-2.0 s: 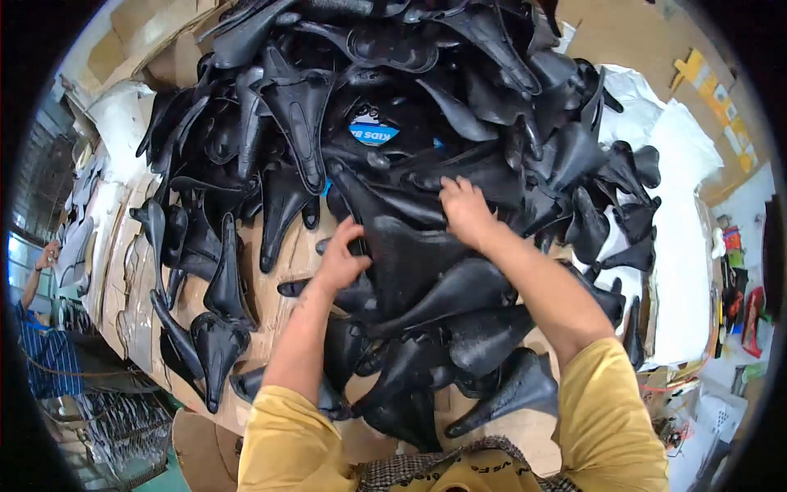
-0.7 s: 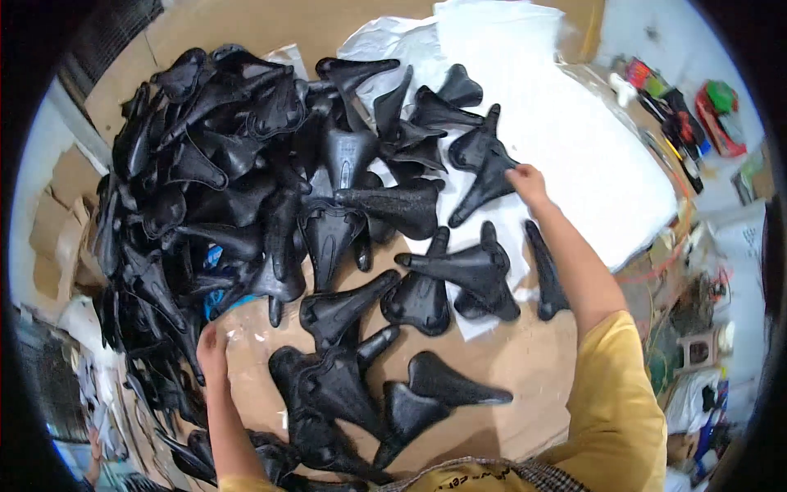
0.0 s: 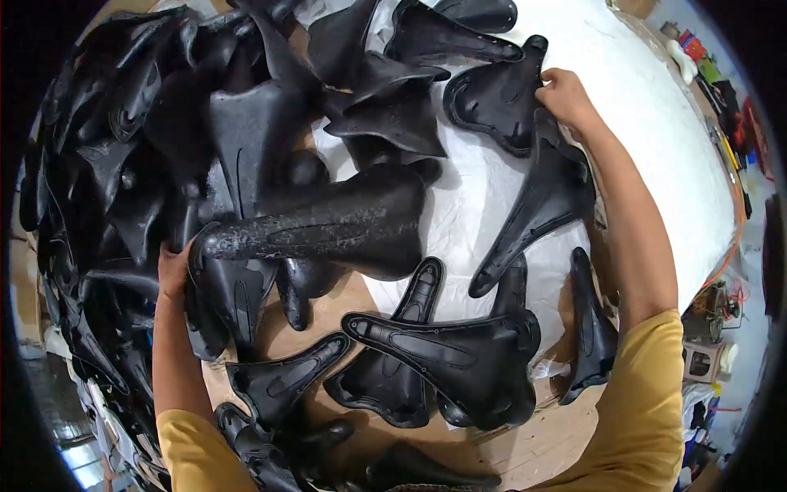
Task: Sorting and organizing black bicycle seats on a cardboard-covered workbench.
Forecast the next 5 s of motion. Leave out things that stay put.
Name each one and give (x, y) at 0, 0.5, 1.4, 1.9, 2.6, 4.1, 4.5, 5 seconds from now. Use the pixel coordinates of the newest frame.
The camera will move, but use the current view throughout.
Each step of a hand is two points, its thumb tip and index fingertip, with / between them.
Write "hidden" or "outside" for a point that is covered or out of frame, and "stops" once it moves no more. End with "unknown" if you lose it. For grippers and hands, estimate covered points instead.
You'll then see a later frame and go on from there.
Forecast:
black bicycle seat shell: (496, 98) (520, 162) (513, 295) hidden hidden hidden hidden hidden
bunch of black bicycle seats: (320, 234) (320, 234) (346, 238) (286, 409) hidden hidden hidden hidden
bunch of black bicycle seats: hidden hidden hidden (254, 247) (288, 229) (213, 491) hidden hidden
black bicycle seat shell: (590, 335) (590, 335) (590, 335) (590, 335) (590, 335) (590, 335) (590, 335) (562, 369)
bunch of black bicycle seats: hidden hidden hidden hidden hidden outside outside (383, 453)
small bunch of black bicycle seats: hidden hidden hidden hidden hidden hidden (304, 370) (344, 365)
left hand: (190, 239)/(181, 235) (197, 237)/(177, 229) (199, 260)/(199, 260) (204, 412)/(190, 391) (193, 201)/(187, 210) (207, 488)/(203, 478) outside (305, 315)/(283, 307)
right hand: (539, 94)/(541, 85) (543, 143)/(527, 119) (466, 104)/(476, 98) (303, 406)/(298, 383) (360, 31)/(402, 36) outside (523, 409)/(549, 383) (587, 381)/(591, 363)

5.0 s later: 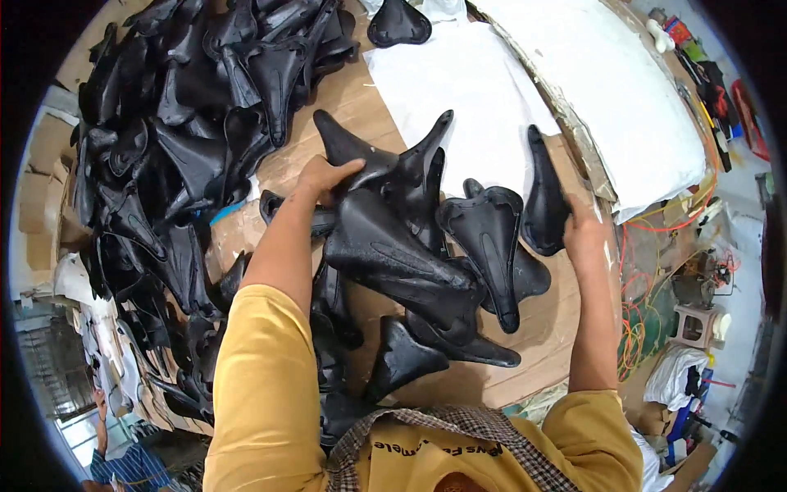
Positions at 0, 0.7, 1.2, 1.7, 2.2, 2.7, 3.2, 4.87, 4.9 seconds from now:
bunch of black bicycle seats: (412, 252) (350, 380) (318, 374) (318, 374) hidden hidden hidden hidden hidden
small bunch of black bicycle seats: (387, 166) (368, 184) (368, 184) (319, 234) (244, 413) hidden hidden hidden hidden
pair of black bicycle seats: hidden hidden hidden hidden (453, 289) (453, 289) (404, 313) hidden hidden
bunch of black bicycle seats: hidden hidden hidden hidden (238, 325) (238, 325) (238, 325) (241, 357) (240, 365)
left hand: (347, 169)/(323, 176) (343, 286)/(337, 285) (287, 208)/(286, 215) (312, 233)/(307, 236) (261, 419)/(244, 406) outside (364, 431)/(365, 429) (200, 400)/(192, 387) (206, 404)/(198, 392)
right hand: (567, 217)/(565, 199) (393, 348)/(386, 331) (434, 170)/(447, 184) (352, 251)/(364, 217) (288, 433)/(286, 419) (334, 301)/(336, 276) (371, 386)/(372, 370) (228, 343)/(238, 340) (232, 354)/(240, 350)

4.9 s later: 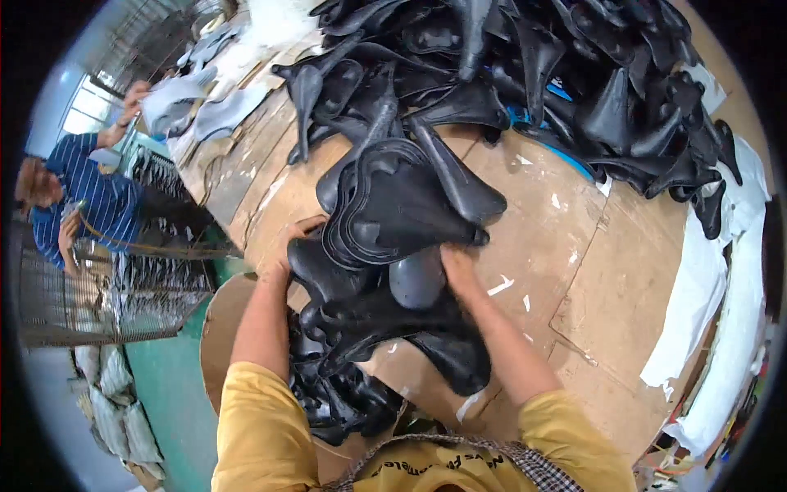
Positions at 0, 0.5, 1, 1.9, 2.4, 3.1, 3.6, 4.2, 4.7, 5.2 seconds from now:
bunch of black bicycle seats: (381, 240) (299, 412) (332, 388) hidden hidden hidden hidden hidden hidden hidden
bunch of black bicycle seats: hidden hidden hidden (667, 142) (656, 157) (641, 227) (486, 282) hidden hidden hidden
left hand: (338, 238)/(341, 218) (260, 400)/(263, 398) (315, 427)/(313, 418) (475, 212)/(464, 196) (627, 83)/(603, 84) (617, 227)/(601, 201) (479, 254)/(462, 229) (623, 244)/(614, 224) (577, 287)/(572, 256) (580, 292)/(578, 257)
right hand: (454, 247)/(451, 249) (351, 395)/(347, 384) (392, 409)/(397, 393) (687, 293)/(682, 290) (710, 191)/(700, 189) (628, 236)/(635, 219) (587, 327)/(585, 303) (654, 314)/(659, 287) unknown

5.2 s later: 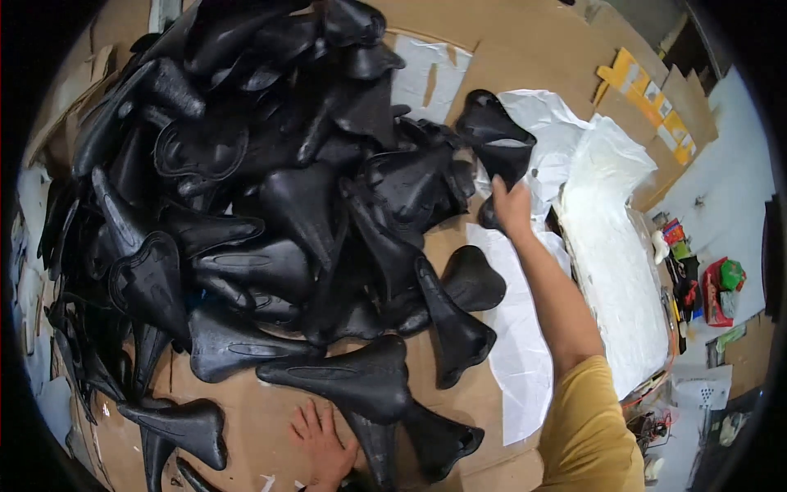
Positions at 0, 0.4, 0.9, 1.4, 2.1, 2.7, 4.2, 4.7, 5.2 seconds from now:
long black bicycle seat: (504, 157) (511, 37) (565, 257) (516, 254) (457, 272) (410, 333) stops
short black bicycle seat: (489, 213) (489, 213) (489, 213) (489, 213) (489, 213) (493, 195) (475, 239) (517, 152) (532, 98)
left hand: (350, 439)/(324, 409) (342, 445)/(321, 414) (342, 437)/(316, 410) (338, 435)/(304, 410) (321, 430)/(313, 417) (419, 211)/(428, 172) (277, 374)/(281, 351) stops
right hand: (492, 173)/(502, 180) (503, 76)/(514, 76) (545, 291)/(554, 286) (506, 279)/(509, 259) (484, 270)/(474, 264) (506, 215)/(504, 218) (489, 246)/(488, 226) (520, 164)/(517, 160) (535, 106)/(532, 100)

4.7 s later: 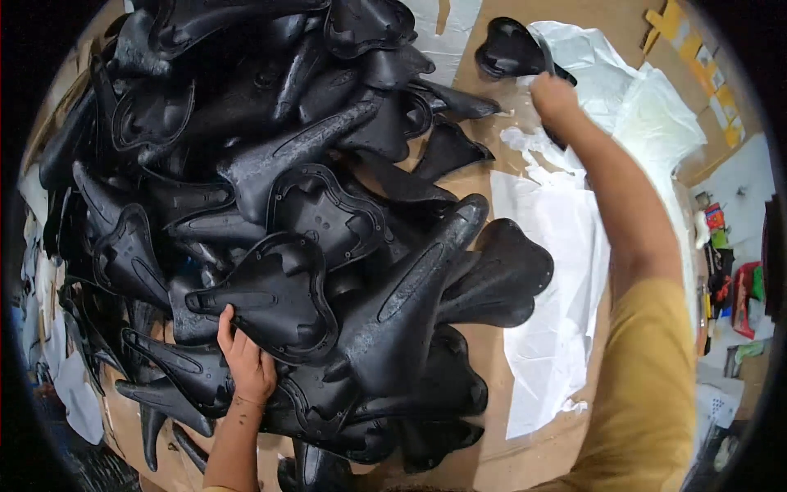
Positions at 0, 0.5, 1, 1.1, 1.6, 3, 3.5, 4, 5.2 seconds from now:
short black bicycle seat: (553, 92) (569, 29) (545, 213) (573, 150) (502, 124) hidden hidden hidden hidden
large bunch of black bicycle seats: hidden hidden hidden hidden (381, 234) (365, 230) (379, 261) (375, 352) outside
left hand: (263, 346)/(264, 319) (263, 344)/(266, 318) (259, 344)/(260, 317) (264, 343)/(263, 316) (265, 340)/(251, 320) (324, 119)/(302, 122) (352, 183)/(312, 173) (343, 301)/(297, 269) outside
right hand: (558, 106)/(554, 102) (573, 36)/(570, 31) (558, 207)/(550, 188) (576, 174)/(567, 163) (520, 132)/(514, 131) (486, 121)/(489, 132) (481, 172)/(480, 176) (440, 275)/(434, 255) (521, 375)/(537, 354)

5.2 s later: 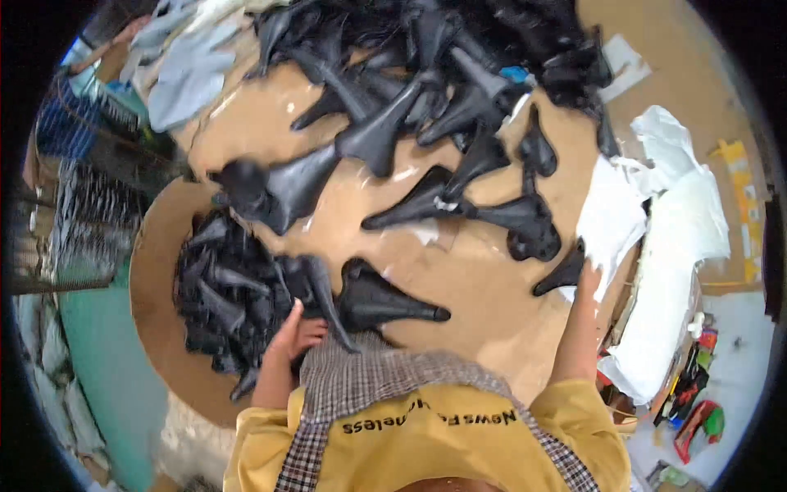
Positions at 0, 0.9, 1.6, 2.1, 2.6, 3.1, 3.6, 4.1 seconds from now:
black bicycle seat shell: (379, 299) (386, 282) hidden hidden hidden hidden hidden hidden
black bicycle seat shell: (563, 271) (432, 240) hidden hidden hidden hidden hidden hidden
bunch of black bicycle seats: hidden hidden (574, 45) (574, 45) (534, 89) (540, 62) (439, 118) (528, 143)
left hand: (293, 307)/(317, 324) (359, 284)/(365, 280) (165, 338)/(175, 333) (468, 42)/(460, 42) (519, 26)/(518, 26) (480, 61)/(476, 59) (346, 55)/(324, 58) (533, 56)/(526, 39)
right hand: (575, 250)/(583, 253) (463, 269)/(468, 236) (357, 270)/(346, 257) (567, 155)/(559, 157) (581, 93)/(566, 90) (501, 103)/(503, 104) (390, 175)/(374, 175) (527, 227)/(516, 230)

